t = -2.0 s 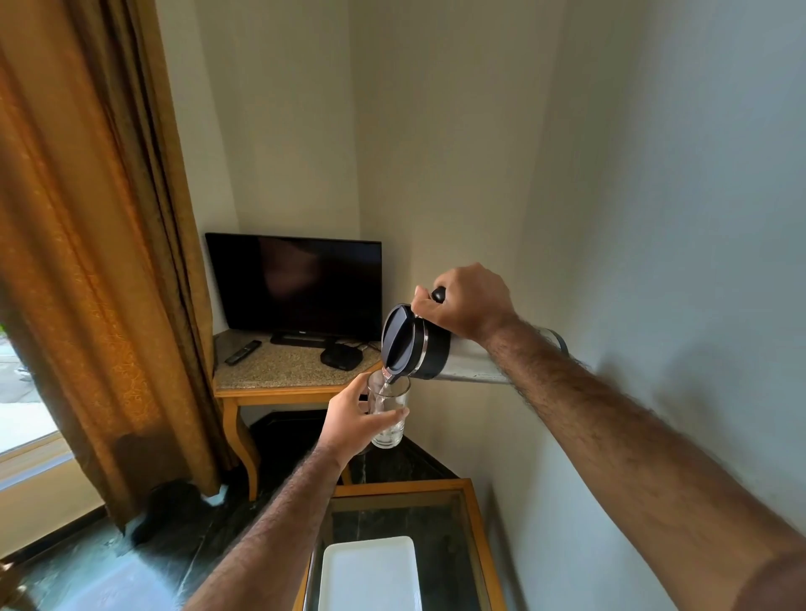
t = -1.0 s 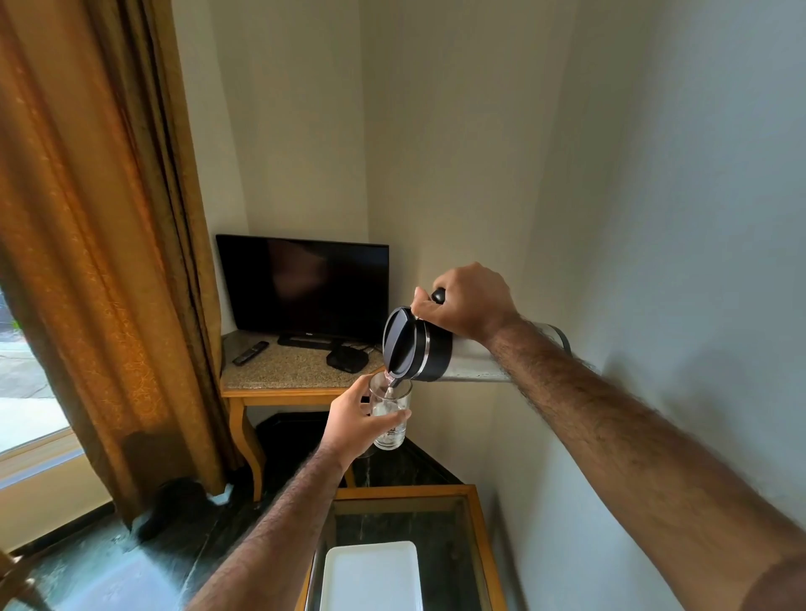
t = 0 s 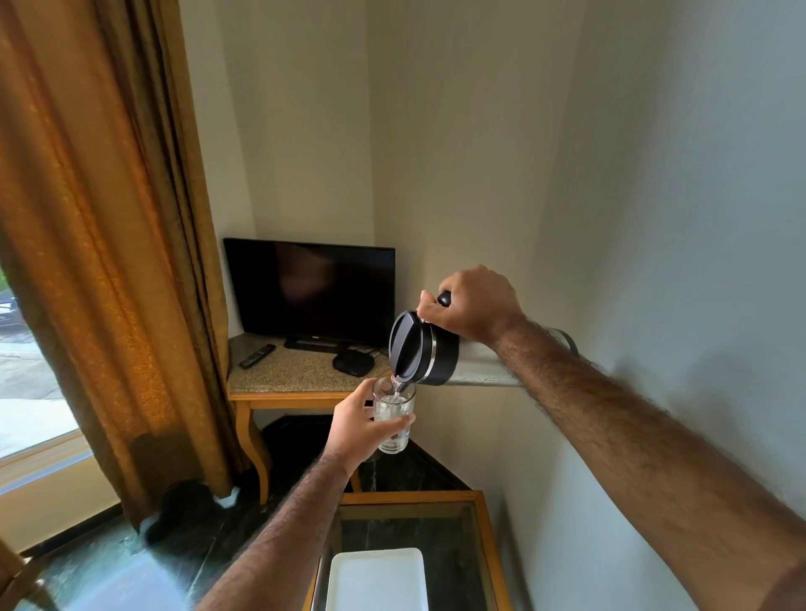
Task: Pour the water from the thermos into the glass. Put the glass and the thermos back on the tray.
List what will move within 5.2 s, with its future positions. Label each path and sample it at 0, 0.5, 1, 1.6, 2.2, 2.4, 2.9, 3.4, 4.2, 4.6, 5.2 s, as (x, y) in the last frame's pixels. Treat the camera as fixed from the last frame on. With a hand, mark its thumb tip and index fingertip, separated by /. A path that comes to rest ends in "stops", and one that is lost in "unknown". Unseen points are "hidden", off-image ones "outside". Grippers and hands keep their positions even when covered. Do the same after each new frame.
clear drinking glass: (393, 416) (391, 414) (390, 414) (391, 415) (393, 417) (394, 416) (395, 417) (392, 431) (394, 502) (398, 537) (400, 566)
steel thermos with black lid: (475, 355) (470, 349) (469, 347) (468, 347) (470, 352) (471, 357) (469, 379) (456, 413) (457, 472) (459, 505) (463, 534)
left hand: (413, 421)/(393, 388) (413, 420)/(393, 387) (413, 420)/(396, 386) (413, 420)/(394, 387) (414, 423)/(395, 389) (414, 422)/(395, 387) (414, 424)/(395, 391) (409, 438)/(388, 408) (410, 516)/(392, 488) (411, 555)/(399, 524) (411, 584)/(400, 551)
right hand: (425, 296)/(468, 312) (421, 291)/(461, 307) (421, 288)/(460, 307) (419, 293)/(460, 307) (422, 297)/(462, 311) (428, 298)/(468, 315) (462, 299)/(486, 333) (490, 338)/(491, 370) (490, 461)/(488, 466) (489, 515)/(490, 510) (490, 547)/(486, 537)

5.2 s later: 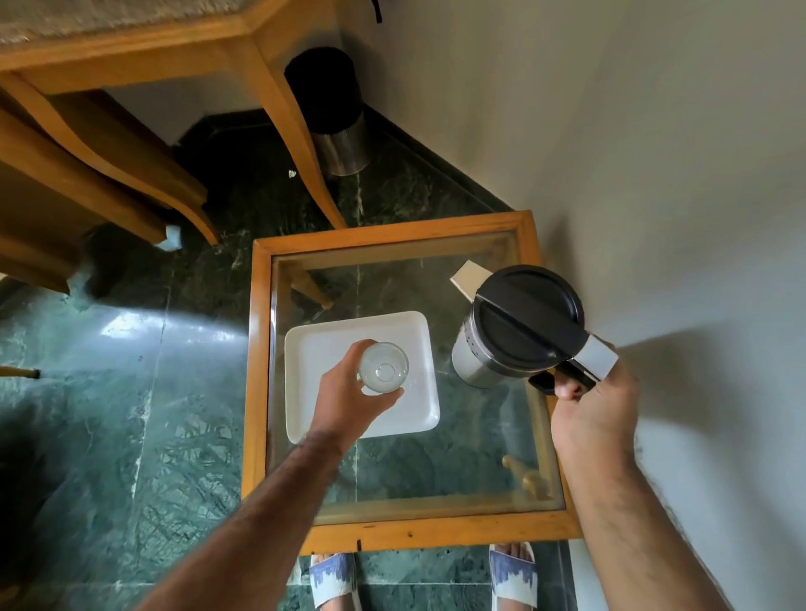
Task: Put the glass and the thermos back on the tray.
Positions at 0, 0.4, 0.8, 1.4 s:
steel thermos with black lid: (513, 329) (498, 338) (484, 342) (487, 346)
right hand: (577, 356)/(572, 340) (558, 354)/(556, 346) (541, 356)/(536, 363) (545, 358)/(534, 357)

